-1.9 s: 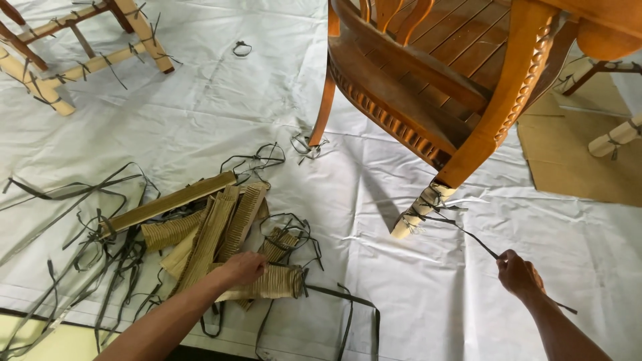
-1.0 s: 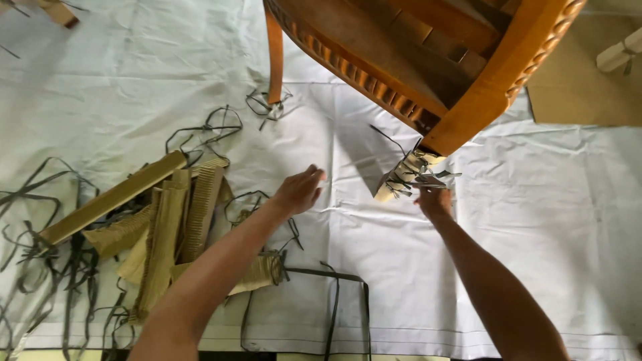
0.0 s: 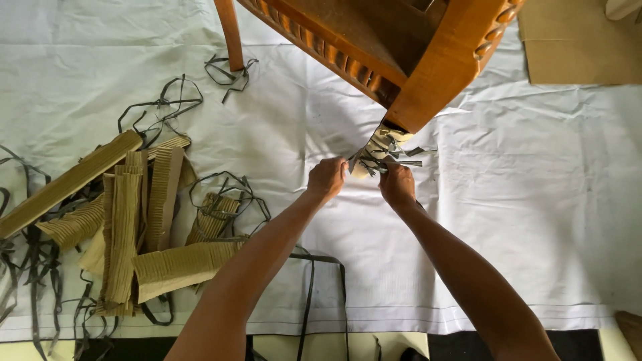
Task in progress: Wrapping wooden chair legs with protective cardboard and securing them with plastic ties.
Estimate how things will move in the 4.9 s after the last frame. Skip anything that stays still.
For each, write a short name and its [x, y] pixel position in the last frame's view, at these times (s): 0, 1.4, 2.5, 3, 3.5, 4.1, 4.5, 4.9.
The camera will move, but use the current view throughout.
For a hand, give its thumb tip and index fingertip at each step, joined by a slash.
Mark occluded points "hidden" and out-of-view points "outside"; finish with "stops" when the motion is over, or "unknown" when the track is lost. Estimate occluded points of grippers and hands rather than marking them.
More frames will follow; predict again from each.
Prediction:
single black plastic tie: [365, 165] [351, 175] [356, 176] [352, 178] [351, 176] stops
left hand: [345, 165]/[344, 171] [332, 205]/[331, 209] [357, 184]/[361, 175] [348, 182]/[343, 196] [332, 168]/[334, 171] [327, 162]/[329, 163] [325, 158]/[327, 161] [341, 181]/[338, 177]
right hand: [383, 166]/[380, 166] [356, 193]/[355, 184] [351, 193]/[352, 189] [351, 192]/[355, 190] [372, 185]/[372, 186] [387, 178]/[389, 176] [370, 179]/[370, 180] [368, 181]/[371, 183]

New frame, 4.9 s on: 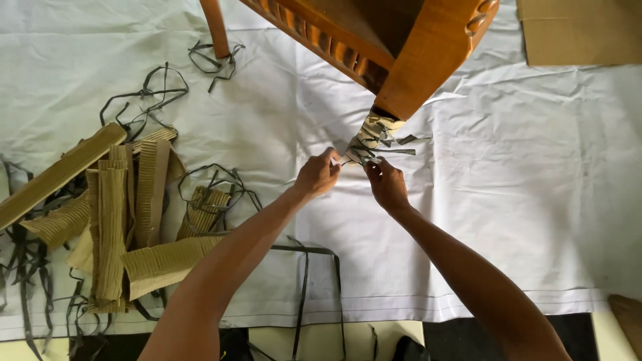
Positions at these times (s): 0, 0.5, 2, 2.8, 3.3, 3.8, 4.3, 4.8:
single black plastic tie: [354, 159] [355, 160] [351, 158] [354, 157] [357, 156] [348, 154] [365, 175] [365, 175]
left hand: [339, 166]/[336, 161] [353, 163]/[349, 163] [354, 159]/[351, 161] [351, 160]/[343, 160] [351, 162]/[350, 160] [331, 146]/[327, 147] [226, 204]/[224, 202] [213, 233]/[206, 224]
right hand: [366, 165]/[369, 167] [368, 166]/[365, 168] [349, 165]/[346, 171] [358, 157]/[351, 161] [359, 159]/[353, 163] [370, 158]/[363, 164] [471, 173]/[470, 173] [472, 155]/[473, 159]

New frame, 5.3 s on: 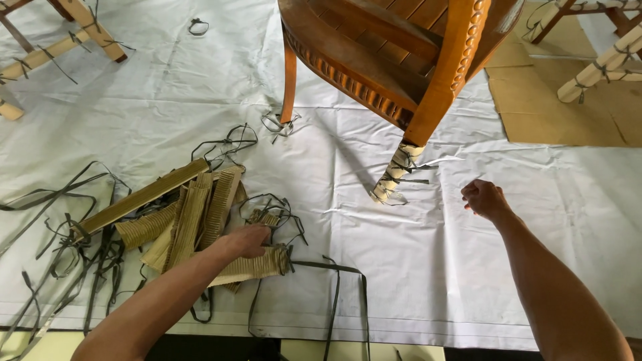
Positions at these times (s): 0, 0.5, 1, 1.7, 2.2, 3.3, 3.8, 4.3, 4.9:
tangled bunch of black plastic ties: [274, 215] [274, 215] [274, 215] [274, 215] [274, 215] [287, 212] [291, 177] [295, 207] [296, 209]
left hand: [264, 250]/[262, 240] [254, 271]/[256, 271] [258, 271]/[259, 265] [296, 254]/[303, 254] [273, 231]/[278, 224] [285, 203]/[287, 201] [291, 165]/[289, 165] [268, 212]/[285, 191] [279, 206]/[286, 201]
right hand: [462, 190]/[464, 194] [462, 188]/[463, 192] [461, 190]/[461, 194] [459, 207]/[456, 206] [429, 218]/[432, 218] [413, 233]/[424, 227] [411, 232]/[420, 225] stops

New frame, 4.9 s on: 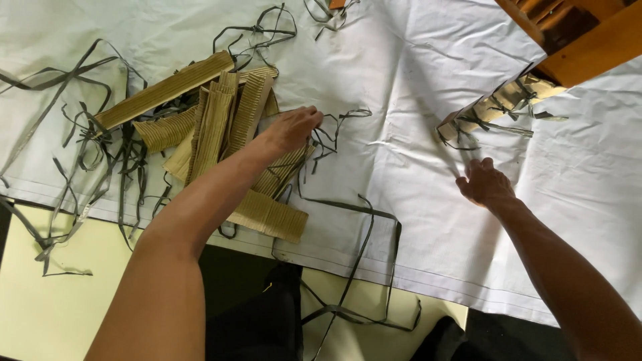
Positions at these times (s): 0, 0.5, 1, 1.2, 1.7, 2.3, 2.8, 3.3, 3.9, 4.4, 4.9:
tangled bunch of black plastic ties: [326, 133] [328, 140] [311, 128] [311, 129] [310, 135] [341, 105] [387, 154] [380, 150] [384, 206] [384, 156] [379, 144]
left hand: [307, 126]/[315, 121] [334, 142]/[357, 132] [303, 131]/[308, 127] [302, 132]/[306, 129] [306, 134]/[309, 133] [336, 104]/[337, 103] [395, 146]/[405, 145] [376, 153]/[388, 141] [381, 203]/[379, 199] [379, 147]/[388, 141] [337, 80]/[335, 60]
right hand: [458, 180]/[470, 175] [459, 181]/[471, 180] [460, 183]/[470, 181] [461, 181]/[471, 180] [460, 182]/[471, 179] [459, 183]/[468, 175] [422, 135]/[406, 138] [405, 146]/[366, 193] [363, 216]/[366, 148] [374, 170]/[368, 170] [379, 149]/[382, 146]

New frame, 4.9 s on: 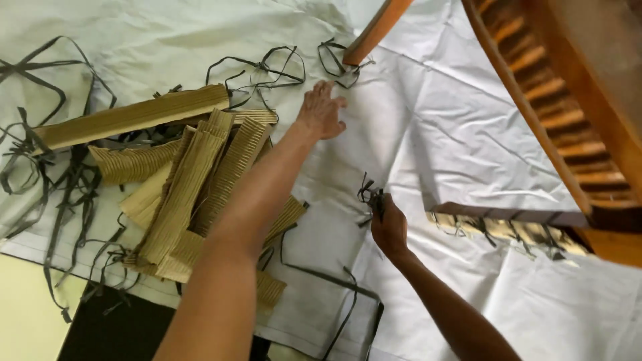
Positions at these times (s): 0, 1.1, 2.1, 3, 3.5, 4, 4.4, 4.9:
tangled bunch of black plastic ties: [373, 199] [368, 206] [366, 207] [355, 215] [351, 210] [354, 215] [410, 196] [419, 259]
small knotted loop of black plastic tie: [341, 65] [347, 83] [344, 72] [347, 48] [319, 67] [280, 96] [428, 213] [424, 295]
left hand: [341, 127]/[341, 106] [342, 113]/[339, 110] [344, 94]/[334, 89] [353, 13]/[356, 13] [348, 3]/[352, 5] [275, 127]/[275, 128] [433, 163]/[422, 173] [400, 258]/[403, 238]
right hand: [374, 205]/[377, 202] [372, 208]/[375, 206] [368, 212]/[372, 205] [362, 220]/[361, 211] [357, 215]/[358, 210] [355, 222]/[360, 214] [403, 183]/[387, 173] [412, 242]/[396, 231]

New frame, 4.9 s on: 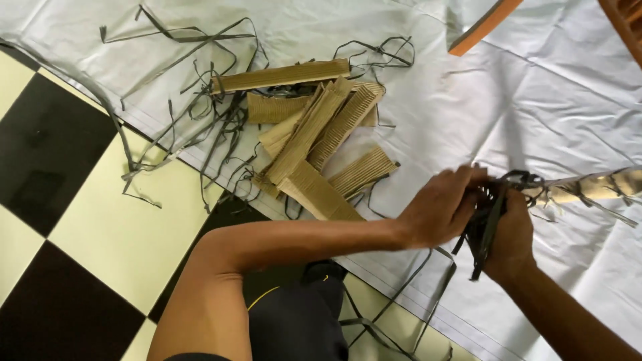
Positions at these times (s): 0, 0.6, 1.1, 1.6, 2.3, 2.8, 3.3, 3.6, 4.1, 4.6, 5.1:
tangled bunch of black plastic ties: [494, 204] [475, 200] [464, 205] [486, 203] [473, 211] [457, 210] [468, 207] [493, 203] [505, 206] [481, 205] [497, 214]
small knotted loop of black plastic tie: [494, 204] [475, 200] [464, 205] [486, 203] [473, 211] [457, 210] [468, 207] [493, 203] [505, 206] [481, 205] [497, 214]
straight corrugated cardboard strip: [345, 125] [345, 125] [345, 125] [371, 91] [447, 212] [414, 215] [378, 228] stops
long bent corrugated cardboard strip: [277, 108] [277, 108] [277, 108] [277, 108] [277, 108] [277, 108] [299, 105] [302, 76] [440, 158] [443, 204] [507, 241]
left hand: [475, 193]/[481, 174] [438, 249]/[454, 228] [373, 172]/[372, 149] [347, 114]/[351, 117] [402, 209]/[407, 207] [285, 125]/[287, 102] [265, 100]/[265, 105] [259, 44]/[262, 43] [376, 74]/[375, 76] [393, 148]/[398, 144] [474, 203]/[487, 189]
right hand: [489, 192]/[473, 186] [468, 190]/[456, 202] [451, 202]/[448, 218] [468, 201]/[464, 207] [447, 213]/[456, 228] [440, 211]/[440, 218] [454, 217]/[450, 218] [476, 212]/[471, 211] [483, 219]/[494, 202] [474, 217]/[482, 202] [496, 236]/[503, 232]

